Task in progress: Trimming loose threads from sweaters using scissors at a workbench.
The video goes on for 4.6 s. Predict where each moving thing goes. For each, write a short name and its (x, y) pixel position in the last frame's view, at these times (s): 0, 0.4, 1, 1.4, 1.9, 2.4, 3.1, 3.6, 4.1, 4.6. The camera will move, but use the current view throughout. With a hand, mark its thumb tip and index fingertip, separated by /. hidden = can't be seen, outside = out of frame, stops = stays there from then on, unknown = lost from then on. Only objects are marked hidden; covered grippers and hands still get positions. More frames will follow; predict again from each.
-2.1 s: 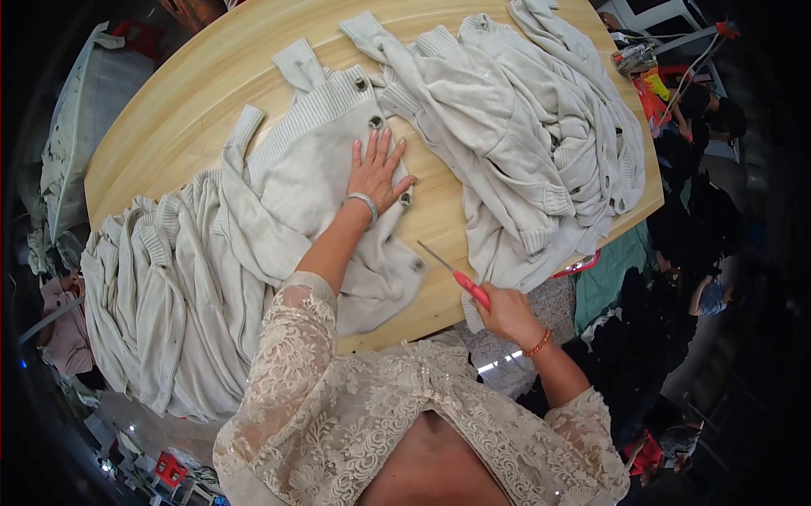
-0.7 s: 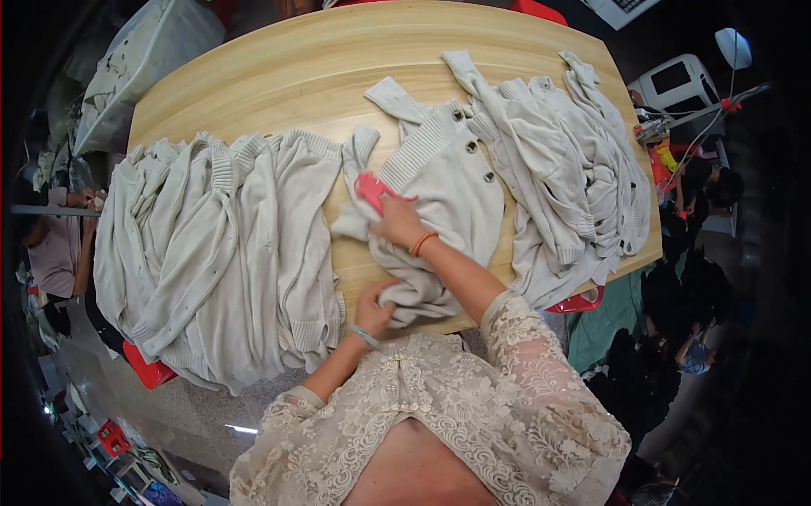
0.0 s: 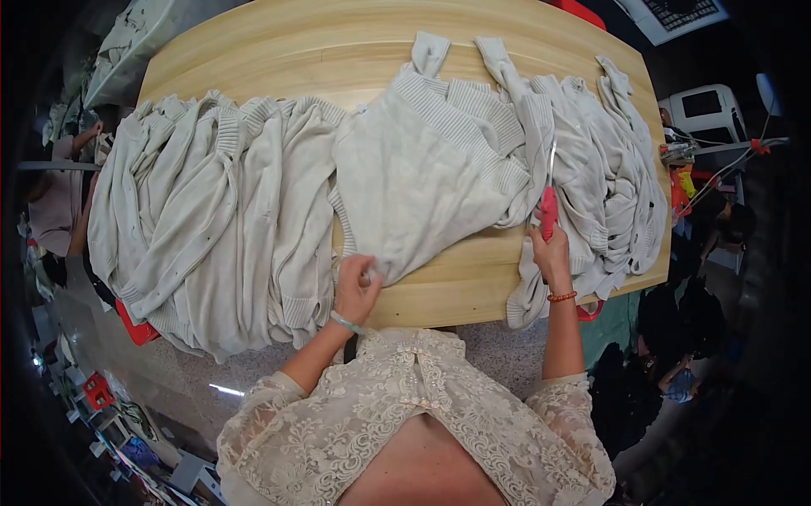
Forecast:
red air blow gun with metal nozzle: (549, 210) (434, 106) (537, 96) (554, 161) (521, 162) (433, 205) (533, 93) (474, 111) (457, 166) (471, 74)
light grey knit cardigan: (418, 177) (421, 180) (434, 179) (452, 190) (439, 189) (436, 179) (470, 183) (436, 203) (413, 210) (424, 202)
left hand: (381, 279)/(373, 258) (396, 274)/(404, 246) (403, 280)/(391, 248) (413, 261)/(404, 233) (383, 226)/(378, 221) (394, 299)/(389, 289) (394, 309)/(389, 299) (376, 286)/(370, 273) (366, 296)/(364, 288) (356, 290)/(355, 281)
right hand: (532, 227)/(537, 212) (416, 136)/(442, 129) (510, 117)/(516, 119) (539, 177)/(544, 176) (516, 195)/(526, 179) (427, 243)/(444, 227) (511, 125)/(519, 120) (483, 141)/(487, 131) (453, 203)/(470, 183) (475, 101)/(481, 95)

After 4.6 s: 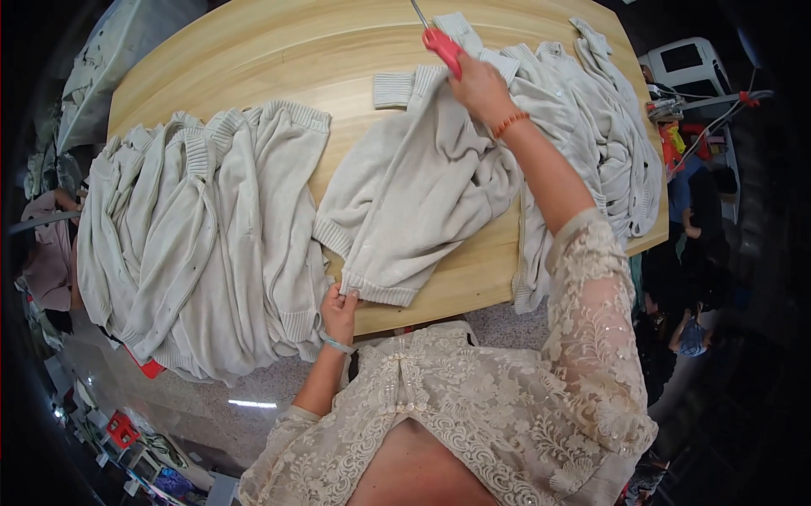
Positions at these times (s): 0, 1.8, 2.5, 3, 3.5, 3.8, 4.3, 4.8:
red air blow gun with metal nozzle: (444, 49) (426, 288) (439, 245) (440, 153) (431, 121) (431, 102) (431, 161) (451, 188)
light grey knit cardigan: (412, 190) (409, 177) (411, 171) (409, 181) (409, 180) (413, 180) (406, 183) (404, 179)
left hand: (355, 290)/(353, 281) (384, 270)/(363, 234) (377, 161)/(370, 133) (409, 146)/(404, 115) (410, 149)/(404, 118) (410, 149)/(405, 118) (410, 147)/(406, 115) (384, 174)/(376, 140)
right hand: (452, 77)/(457, 70) (443, 302)/(447, 289) (454, 257)/(446, 237) (448, 167)/(454, 161) (438, 136)/(449, 133) (435, 119)/(449, 115) (439, 178)/(452, 171) (457, 200)/(461, 190)

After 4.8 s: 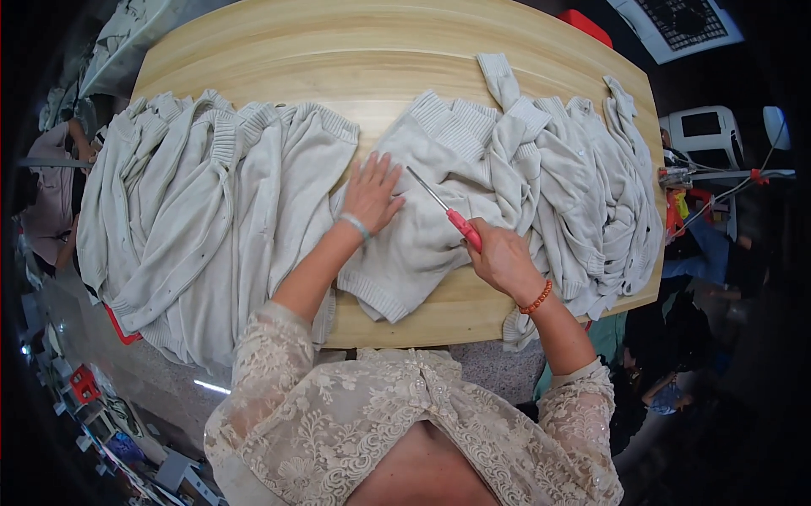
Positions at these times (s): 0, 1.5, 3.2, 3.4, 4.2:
red air blow gun with metal nozzle: (464, 229) (504, 276) (489, 218) (460, 219) (490, 257)
light grey knit cardigan: (418, 209) (440, 223) (92, 353) (58, 360) (185, 189)
left hand: (400, 200)/(399, 166) (376, 242)/(384, 231) unknown
right hand: (468, 241)/(473, 232) (496, 286)/(501, 269) (468, 228)/(469, 224) (443, 231)/(446, 228) (479, 264)/(489, 277)

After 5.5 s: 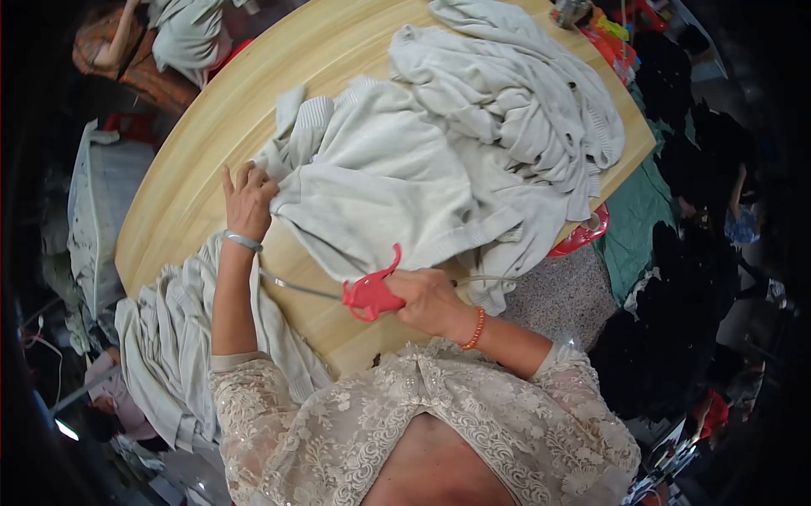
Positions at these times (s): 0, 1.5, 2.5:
red air blow gun with metal nozzle: (373, 293) (410, 335) (393, 304)
light grey knit cardigan: (387, 177) (370, 211) (352, 224)
left hand: (267, 195)/(276, 187) (306, 232)/(270, 216) (302, 251)/(282, 233)
right hand: (396, 298)/(391, 290) (420, 341)/(418, 335) (405, 311)/(401, 295)

